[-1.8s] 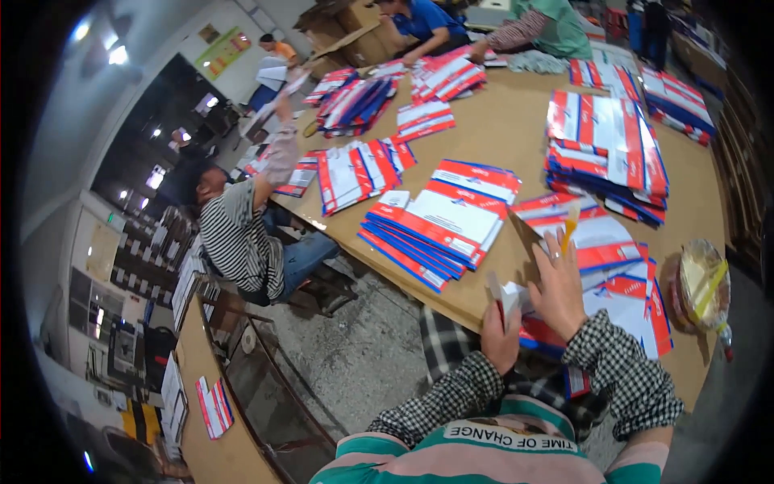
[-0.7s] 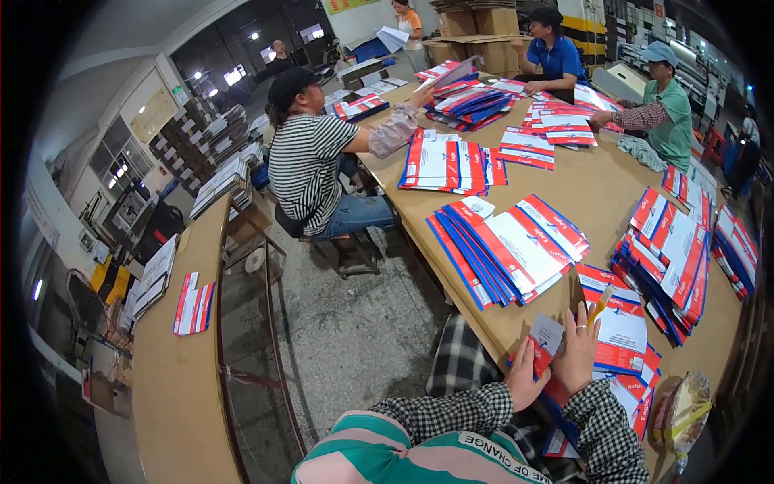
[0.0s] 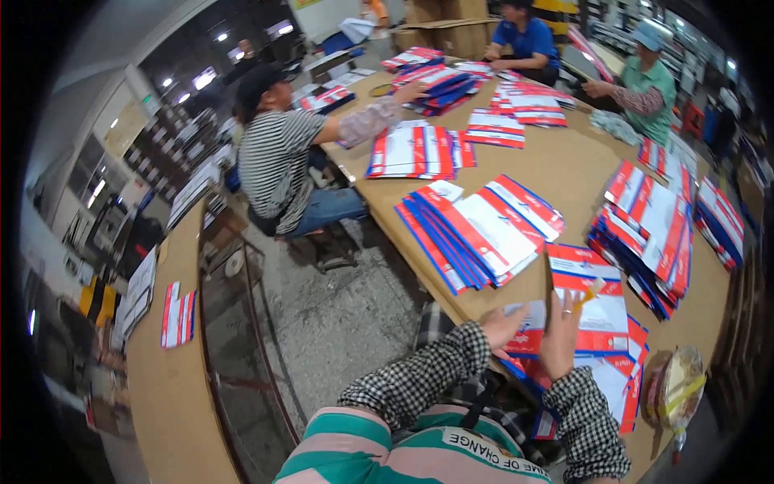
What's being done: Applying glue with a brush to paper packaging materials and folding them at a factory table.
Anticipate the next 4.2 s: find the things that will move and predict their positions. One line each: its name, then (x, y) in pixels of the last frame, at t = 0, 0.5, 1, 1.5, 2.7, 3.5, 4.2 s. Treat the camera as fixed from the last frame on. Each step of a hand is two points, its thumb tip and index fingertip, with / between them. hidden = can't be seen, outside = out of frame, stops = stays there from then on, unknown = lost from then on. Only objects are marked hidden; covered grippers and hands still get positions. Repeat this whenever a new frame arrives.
yellow-handled glue brush: (587, 296) (581, 303) (580, 311) (578, 316) (580, 321) (581, 324) (697, 310)
red, white and blue Eagle carton: (580, 309) (582, 308) (583, 306) (582, 306) (580, 306) (581, 303) (550, 290)
left hand: (532, 308)/(511, 315) (528, 303)/(520, 326) (533, 308)/(520, 319) (528, 308)/(515, 310) (504, 315)/(502, 297) (501, 335)/(503, 334) (499, 324)/(503, 325)
right hand: (549, 328)/(559, 294) (538, 335)/(553, 298) (521, 342)/(551, 303) (516, 341)/(550, 303) (518, 335)/(556, 301) (515, 335)/(557, 303) (586, 457)/(704, 246)

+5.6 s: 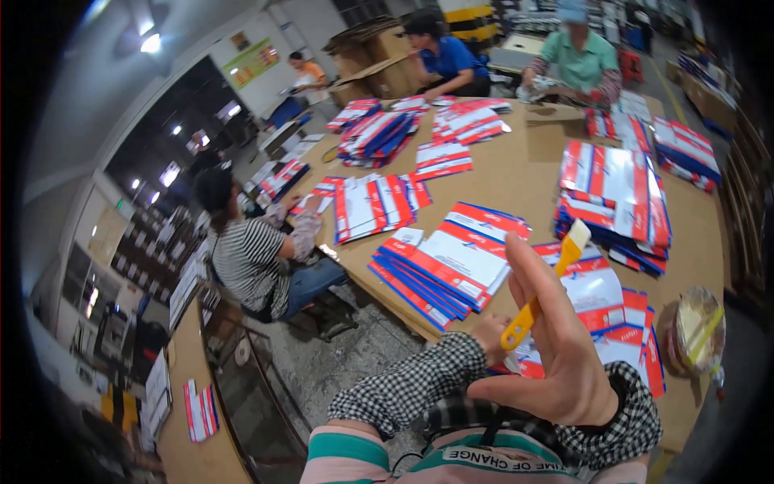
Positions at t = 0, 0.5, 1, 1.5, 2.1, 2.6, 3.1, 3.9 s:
yellow-handled glue brush: (550, 281) (266, 276) (412, 280) (589, 290) (501, 249) (595, 315) (723, 320) (693, 313)
red, white and blue Eagle carton: (583, 290) (568, 267) (572, 284) (566, 294) (547, 309) (566, 300) stops
left hand: (469, 335)/(473, 327) (461, 342)/(463, 337) (488, 342)/(491, 339) (511, 348)/(507, 348) (506, 344)/(503, 340) (505, 342)/(501, 342) (493, 338)/(492, 338) (486, 336)/(487, 339)
right hand: (478, 396)/(512, 252) (290, 388)/(218, 322) (406, 367)/(361, 324) (606, 280)/(591, 257) (533, 242)/(503, 224) (624, 302)/(610, 300) (739, 321)/(731, 318) (706, 300)/(700, 306)

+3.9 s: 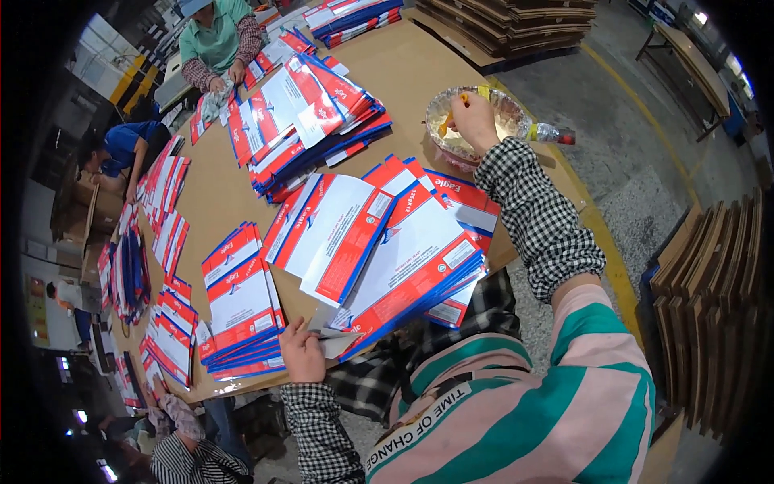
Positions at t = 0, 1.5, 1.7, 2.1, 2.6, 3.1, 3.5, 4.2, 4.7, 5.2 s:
yellow-handled glue brush: (450, 117) (312, 290) (306, 314) (309, 323) (306, 328) (303, 328) (303, 327) (307, 331) (296, 321) (362, 195)
red, white and blue Eagle carton: (329, 244) (307, 251) (308, 243) (316, 247) (318, 248) (317, 249) (317, 252) (316, 251) (306, 243) (319, 242)
left hand: (309, 340)/(315, 339) (307, 332)/(313, 330) (310, 338)/(314, 336) (310, 342)/(313, 342) (313, 343)/(316, 343) (313, 341)/(315, 341) (313, 340)/(316, 341) (316, 341)/(320, 341) (312, 337)/(315, 337) (308, 315)/(291, 315)
right hand: (452, 96)/(452, 105) (311, 264)/(305, 261) (301, 301)/(292, 292) (303, 314)/(293, 307) (301, 329)/(294, 324) (300, 331)/(291, 327) (299, 329)/(292, 324) (304, 334)/(297, 327) (291, 315)/(280, 305) (381, 156)/(367, 138)

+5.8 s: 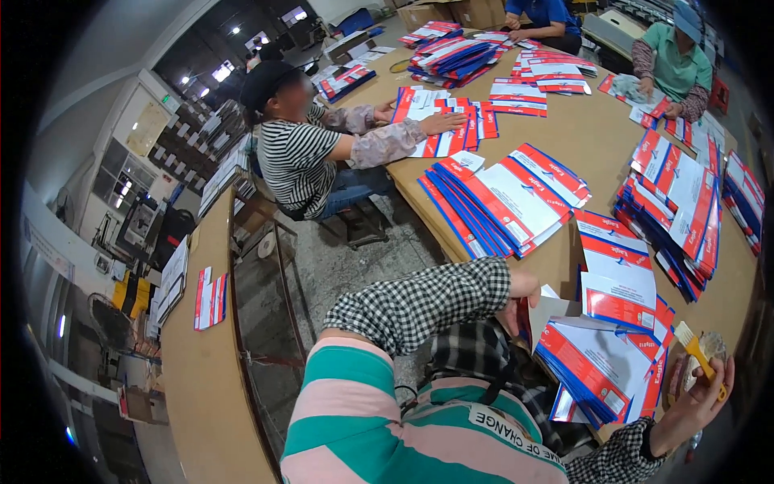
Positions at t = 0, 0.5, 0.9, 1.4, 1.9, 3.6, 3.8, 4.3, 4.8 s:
yellow-handled glue brush: (699, 356) (709, 376) (718, 402) (726, 412) (713, 360) (617, 404) (607, 410) (600, 414) (599, 415)
red, white and blue Eagle carton: (607, 281) (610, 283) (613, 297) (620, 292) (620, 294) (598, 338) stops
left hand: (532, 306)/(533, 317) (543, 326)/(552, 333) (546, 356)/(560, 356) (546, 348)/(559, 346) (534, 349)/(546, 351) (548, 359)/(561, 358) stops
right hand: (721, 377)/(729, 362) (725, 402)/(733, 384) unknown

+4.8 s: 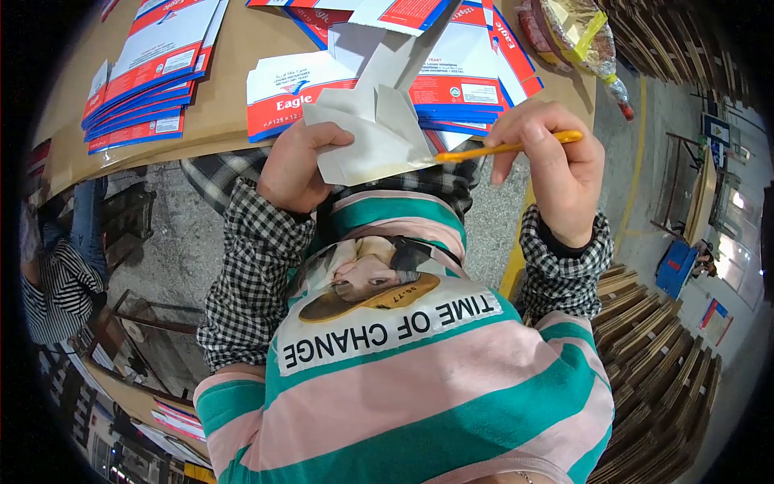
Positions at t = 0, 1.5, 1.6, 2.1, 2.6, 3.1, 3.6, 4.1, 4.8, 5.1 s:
yellow-handled glue brush: (490, 150) (453, 166) (436, 183) (440, 186) (450, 171) (435, 170) (441, 179) (449, 181) (456, 172) (470, 170)
right hand: (522, 128)/(504, 135) (462, 175)/(463, 171) (454, 182)/(455, 180) (474, 177)/(468, 177) (487, 189)/(464, 180) (488, 200)/(462, 198) (490, 205)/(463, 199) (487, 204)/(468, 200) (493, 184)/(477, 180) (513, 177)/(492, 176)

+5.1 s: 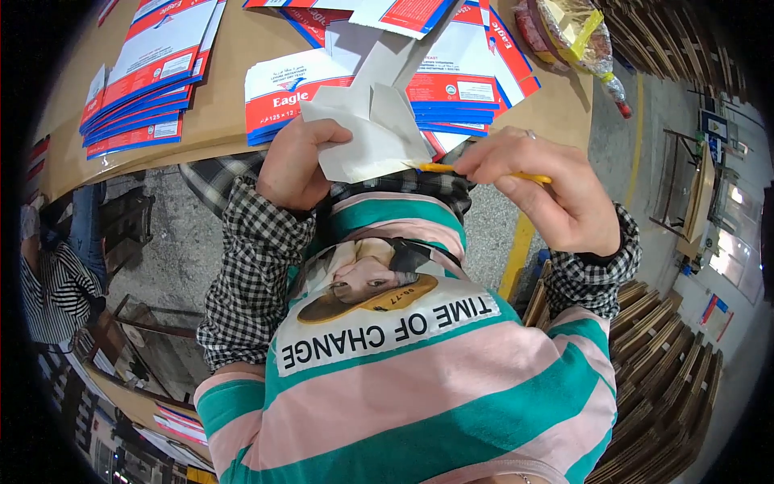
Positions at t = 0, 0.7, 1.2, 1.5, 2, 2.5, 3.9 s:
yellow-handled glue brush: (469, 171) (484, 149) (480, 151) (473, 161) (459, 160) (466, 157) (619, 3)
red, white and blue Eagle carton: (386, 54) (385, 54) (385, 56) (385, 55) (385, 56) (383, 54) (330, 32)
left hand: (346, 129)/(360, 109) (343, 127)/(357, 110) (343, 128)/(359, 108) (343, 129)/(357, 111) (343, 129)/(358, 110) (338, 130)/(356, 112) (268, 112)/(301, 126)
right hand: (511, 176)/(491, 176) (519, 158)/(498, 158) (515, 166)/(492, 164) (512, 171)/(488, 172) (506, 186)/(485, 184) (507, 169)/(484, 168) (650, 30)/outside

